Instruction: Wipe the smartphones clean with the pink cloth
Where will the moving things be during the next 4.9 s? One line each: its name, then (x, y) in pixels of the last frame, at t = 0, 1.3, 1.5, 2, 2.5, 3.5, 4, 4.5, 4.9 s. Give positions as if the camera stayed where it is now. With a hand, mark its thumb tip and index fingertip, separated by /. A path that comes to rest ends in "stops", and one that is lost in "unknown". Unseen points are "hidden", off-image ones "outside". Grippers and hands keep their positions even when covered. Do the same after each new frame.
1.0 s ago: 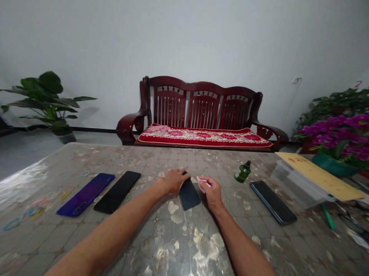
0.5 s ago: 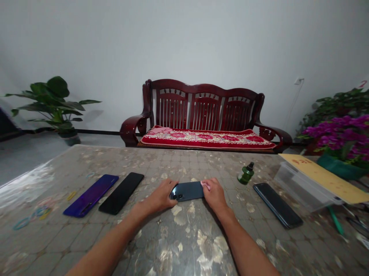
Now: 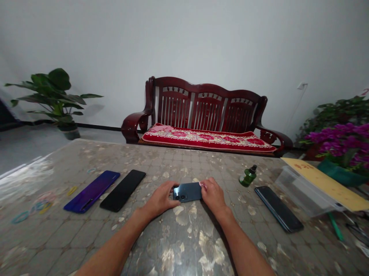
small pink cloth: (202, 186) (191, 191) (197, 187) (199, 190) (199, 191) (195, 193) (206, 188) (210, 186) (212, 182)
right hand: (204, 186)/(199, 186) (195, 191)/(189, 190) (199, 187)/(194, 187) (202, 192)/(197, 191) (202, 193)/(197, 193) (199, 194)/(194, 194) (208, 188)/(203, 187) (208, 184)/(205, 183) (212, 181)/(208, 178)

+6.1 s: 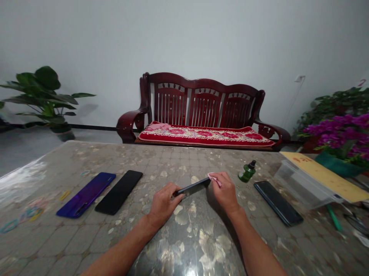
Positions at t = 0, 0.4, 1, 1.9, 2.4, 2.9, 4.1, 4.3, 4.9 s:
dark blue-grey smartphone: (191, 186) (193, 187) (182, 183) (175, 191) (170, 193) hidden (189, 201) (192, 200) (192, 198)
small pink cloth: (214, 179) (214, 181) (203, 183) (177, 205) (182, 200) (190, 187) (196, 184) (198, 183) (199, 182)
left hand: (181, 194)/(181, 195) (181, 194)/(180, 195) (173, 185)/(170, 181) (168, 180)/(181, 177) (174, 182)/(179, 189) unknown
right hand: (212, 179)/(207, 176) (212, 179)/(209, 175) (202, 184)/(198, 182) (182, 203)/(177, 201) (188, 204)/(178, 196) (193, 190)/(186, 188) (195, 183)/(194, 182) (198, 183)/(198, 181) (199, 182)/(199, 181)

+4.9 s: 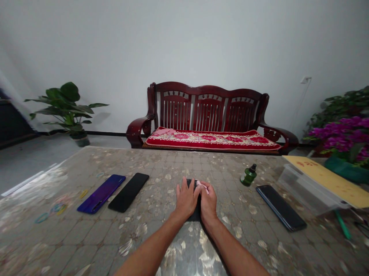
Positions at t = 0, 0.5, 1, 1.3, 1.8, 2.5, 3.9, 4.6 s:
small pink cloth: (201, 185) (201, 185) (195, 190) (195, 187) (196, 189) (196, 184) (190, 185) (189, 185)
left hand: (199, 191)/(200, 186) (188, 211)/(189, 194) (186, 222)/(192, 206) stops
right hand: (200, 185)/(200, 184) (199, 184)/(199, 183) (196, 195)/(191, 196) (198, 188)/(192, 190) (199, 190)/(193, 191) (197, 185)/(193, 187) (191, 186)/(187, 187) (189, 186)/(186, 187)

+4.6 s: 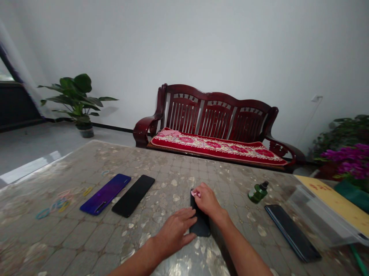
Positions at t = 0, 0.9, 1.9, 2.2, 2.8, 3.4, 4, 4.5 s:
dark blue-grey smartphone: (199, 212) (200, 212) (200, 211) (200, 211) (199, 212) (200, 211) (197, 201) (196, 201)
small pink cloth: (195, 194) (203, 192) (204, 194) (204, 204) (215, 197) (217, 196) (216, 197) (207, 205)
left hand: (192, 236)/(198, 221) (193, 236)/(198, 221) (191, 235)/(197, 220) (192, 235)/(198, 220) (189, 206)/(202, 203) (188, 205)/(204, 194) (182, 212)/(187, 194) (183, 212)/(185, 194)
right hand: (196, 195)/(192, 196) (205, 195)/(200, 194) (206, 196)/(201, 195) (203, 205)/(199, 204) (214, 197)/(212, 193) (217, 194)/(214, 190) (214, 196)/(211, 195) (212, 205)/(205, 205)

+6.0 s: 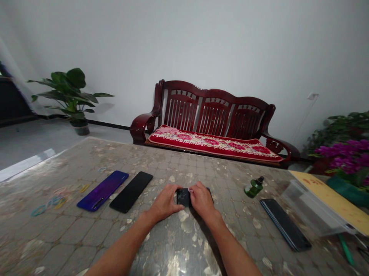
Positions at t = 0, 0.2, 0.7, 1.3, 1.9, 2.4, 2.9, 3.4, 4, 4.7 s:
small pink cloth: (191, 191) (196, 188) (202, 192) (205, 197) (202, 201) (199, 200) (200, 194) (203, 190) (207, 189) (191, 198)
right hand: (194, 191)/(190, 192) (196, 188)/(192, 191) (203, 193)/(198, 195) (207, 198)/(202, 200) (205, 202)/(201, 205) (202, 201)/(198, 203) (200, 195)/(196, 196) (204, 192)/(201, 194) (208, 191)/(205, 193) (193, 198)/(187, 199)

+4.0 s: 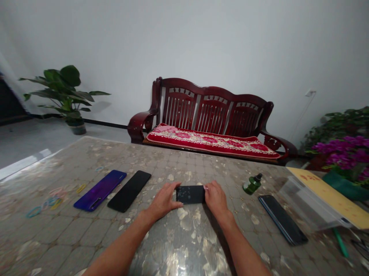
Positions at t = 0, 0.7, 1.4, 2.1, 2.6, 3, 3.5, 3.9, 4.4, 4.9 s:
dark blue-grey smartphone: (193, 194) (194, 194) (194, 194) (193, 194) (193, 194) (193, 194) (193, 194) (193, 194) (195, 193) (199, 198)
small pink cloth: (206, 187) (190, 196) (183, 188) (198, 186) (203, 189) (195, 198) (198, 193) (210, 186) (216, 188) (215, 186)
left hand: (181, 204)/(181, 186) (181, 205)/(181, 187) (181, 206)/(181, 188) (181, 205)/(181, 188) (180, 204)/(181, 187) (181, 204)/(181, 187) (180, 204)/(181, 187) (179, 204)/(180, 190) (179, 203)/(181, 188) (184, 196)/(184, 196)
right hand: (207, 188)/(203, 191) (192, 196)/(186, 197) (187, 189)/(182, 191) (200, 186)/(196, 187) (204, 190)/(200, 191) (199, 198)/(195, 200) (202, 193)/(197, 194) (212, 187)/(208, 185) (214, 185)/(211, 183) (217, 185)/(214, 182)

